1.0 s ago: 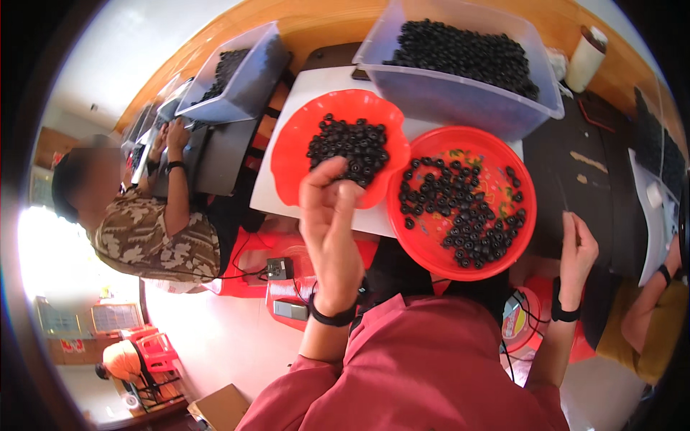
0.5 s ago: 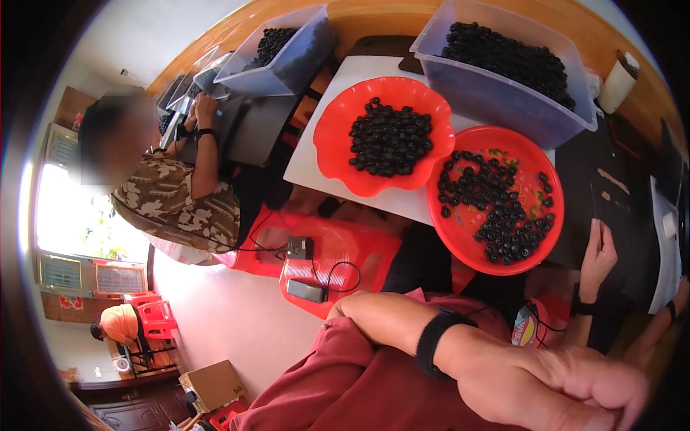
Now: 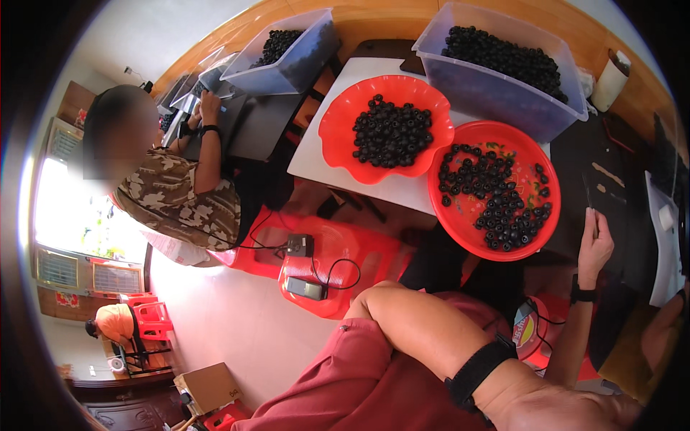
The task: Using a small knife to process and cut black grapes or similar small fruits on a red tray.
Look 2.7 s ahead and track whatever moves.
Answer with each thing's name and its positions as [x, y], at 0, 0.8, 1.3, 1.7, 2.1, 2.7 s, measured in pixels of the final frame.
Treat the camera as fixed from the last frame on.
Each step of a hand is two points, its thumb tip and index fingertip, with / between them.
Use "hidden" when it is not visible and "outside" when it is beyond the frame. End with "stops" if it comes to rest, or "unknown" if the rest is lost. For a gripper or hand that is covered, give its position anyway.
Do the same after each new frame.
small knife with pale handle: [589, 203] [585, 203] [589, 205] [587, 206] [589, 208] [565, 238]
right hand: [591, 211]/[592, 209] [586, 209]/[590, 213] [586, 211]/[591, 220] [585, 211]/[591, 221] [587, 214]/[590, 220] [548, 232]/[552, 233]

